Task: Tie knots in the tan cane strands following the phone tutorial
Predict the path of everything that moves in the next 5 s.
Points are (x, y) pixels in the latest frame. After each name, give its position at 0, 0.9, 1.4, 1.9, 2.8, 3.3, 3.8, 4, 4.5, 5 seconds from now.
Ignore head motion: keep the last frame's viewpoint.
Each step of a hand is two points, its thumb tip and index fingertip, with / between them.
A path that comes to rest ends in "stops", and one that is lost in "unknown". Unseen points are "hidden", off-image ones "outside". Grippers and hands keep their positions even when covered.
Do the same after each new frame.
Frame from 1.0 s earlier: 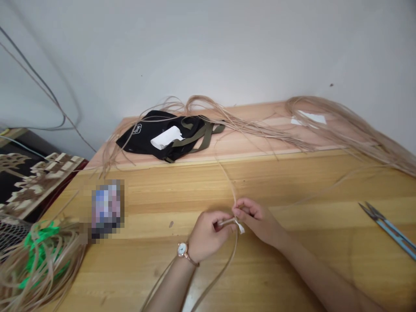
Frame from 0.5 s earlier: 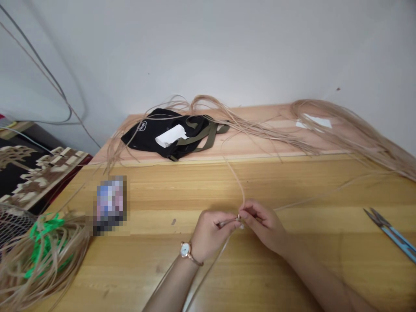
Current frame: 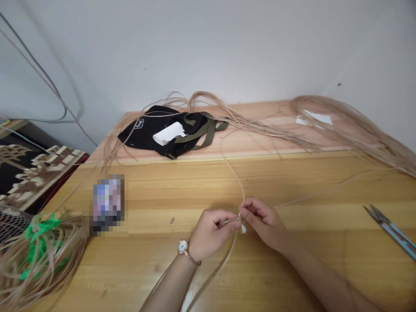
crossed tan cane strands with white tie: (241, 221) (240, 221) (239, 221) (238, 216) (238, 227) (240, 230) (240, 230) (239, 230) (238, 225) (244, 222)
right hand: (242, 210)/(241, 214) (167, 215)/(162, 209) (94, 223)/(104, 205) (218, 183)/(220, 172) (239, 218)/(235, 226) (239, 221)/(238, 231) (238, 223)/(236, 227) (239, 224)/(236, 225) (239, 221)/(236, 222) (245, 216)/(240, 215)

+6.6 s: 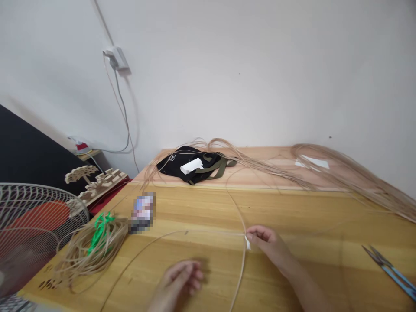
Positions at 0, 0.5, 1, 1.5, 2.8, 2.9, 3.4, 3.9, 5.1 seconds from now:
crossed tan cane strands with white tie: (247, 240) (245, 245) (242, 245) (243, 245) hidden hidden (246, 234) (244, 234) (256, 244)
left hand: (193, 266)/(199, 266) (242, 237)/(245, 239) (240, 236)/(241, 237) (237, 235)/(240, 237) unknown
right hand: (247, 234)/(245, 236) (245, 238)/(242, 239) (243, 240)/(240, 242) (244, 239)/(241, 242) (217, 219)/(211, 213) (183, 227)/(178, 217) (140, 224)/(146, 212) (246, 210)/(246, 212) (251, 238)/(252, 243)

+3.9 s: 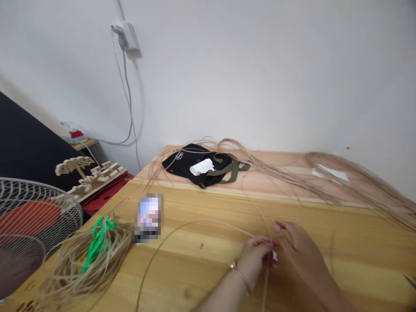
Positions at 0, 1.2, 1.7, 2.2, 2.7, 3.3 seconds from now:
crossed tan cane strands with white tie: (273, 254) (293, 269) (289, 273) (284, 272) (271, 281) (281, 274)
left hand: (274, 241)/(277, 245) (102, 284)/(107, 277) (89, 284)/(91, 280) unknown
right hand: (277, 226)/(274, 227) (281, 258)/(280, 264) (280, 260)/(279, 265) (279, 265)/(280, 272) (265, 270)/(267, 278) (279, 259)/(279, 273)

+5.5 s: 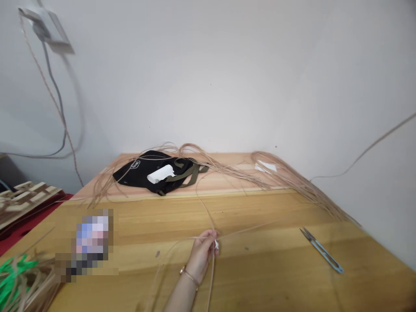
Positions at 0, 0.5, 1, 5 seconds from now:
crossed tan cane strands with white tie: (216, 243) (209, 235) (202, 218) (198, 222)
long single tan cane strand: hidden hidden (247, 105) (178, 242)
left hand: (217, 232)/(218, 235) (211, 229)/(211, 234) (202, 213)/(204, 222) (214, 243)/(214, 229)

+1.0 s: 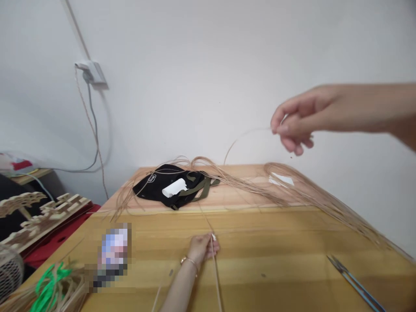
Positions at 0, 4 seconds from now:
long single tan cane strand: (254, 131) (190, 263)
left hand: (214, 231)/(216, 241) (226, 268)/(226, 252)
right hand: (279, 127)/(273, 141) (225, 270)/(222, 278)

